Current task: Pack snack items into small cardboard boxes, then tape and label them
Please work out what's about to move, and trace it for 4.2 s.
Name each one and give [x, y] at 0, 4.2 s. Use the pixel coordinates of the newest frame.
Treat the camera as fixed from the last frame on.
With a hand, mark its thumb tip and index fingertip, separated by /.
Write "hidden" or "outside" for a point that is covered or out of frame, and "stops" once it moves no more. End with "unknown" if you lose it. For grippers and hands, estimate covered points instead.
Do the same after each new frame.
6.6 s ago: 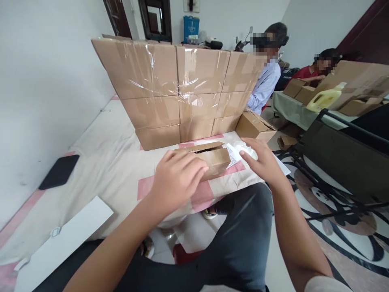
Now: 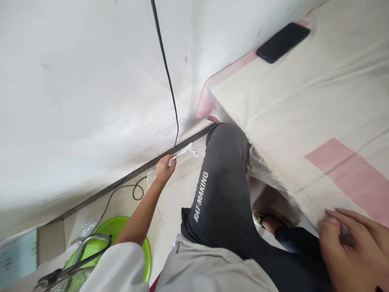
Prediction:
white paper sheet with crumpled tape: [184, 152] [355, 167]

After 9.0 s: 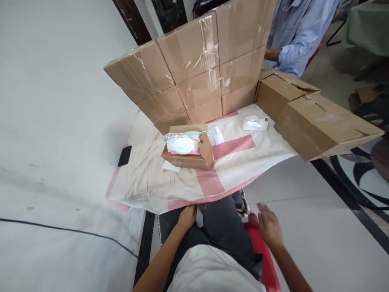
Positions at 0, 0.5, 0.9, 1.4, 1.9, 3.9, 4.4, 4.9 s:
small cardboard box with loose flaps: [188, 152] [188, 152] [188, 152] [188, 152] [185, 153] [178, 149] [187, 160] [187, 158]
pink and teal wet wipes pack: [184, 144] [184, 144] [184, 144] [182, 143] [182, 145] [178, 154] [179, 150] [187, 153]

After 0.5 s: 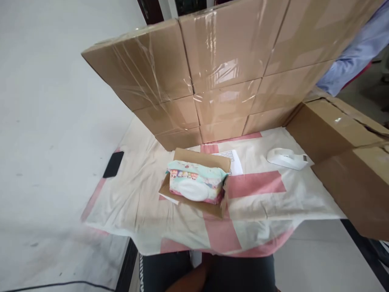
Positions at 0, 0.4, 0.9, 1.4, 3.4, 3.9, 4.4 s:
small cardboard box with loose flaps: [194, 185] [194, 185] [194, 185] [196, 201] [186, 195] [197, 215] [195, 204]
pink and teal wet wipes pack: [196, 182] [196, 182] [192, 181] [189, 178] [184, 198] [189, 204] [196, 194]

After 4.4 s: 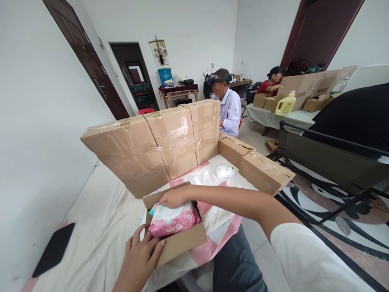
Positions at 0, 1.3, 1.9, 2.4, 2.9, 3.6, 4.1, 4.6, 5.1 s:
small cardboard box with loose flaps: [174, 225] [173, 223] [167, 221] [167, 218] [170, 211] [170, 213] stops
pink and teal wet wipes pack: [174, 217] hidden [166, 213] [166, 213] hidden hidden hidden hidden hidden
left hand: [161, 242]/[162, 244] [155, 246]/[158, 243] [135, 278]/[142, 233] [141, 229]/[132, 218] [164, 227]/[161, 216] [175, 228]/[170, 210] stops

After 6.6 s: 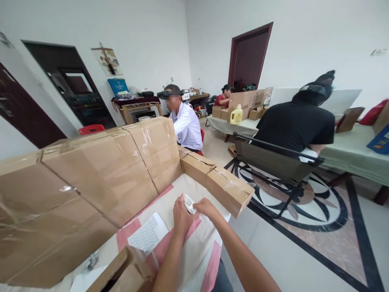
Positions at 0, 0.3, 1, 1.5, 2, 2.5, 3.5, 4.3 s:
small cardboard box with loose flaps: [125, 274] [125, 274] [125, 274] [125, 274] [125, 274] [125, 274] [125, 274] [158, 248]
strip of clear tape: hidden hidden hidden hidden hidden [191, 264] outside outside
left hand: [195, 211]/[183, 194] [195, 210]/[184, 194] [194, 209]/[184, 194] [195, 209]/[184, 194] [197, 210]/[184, 193] [185, 253]/[194, 240] outside outside

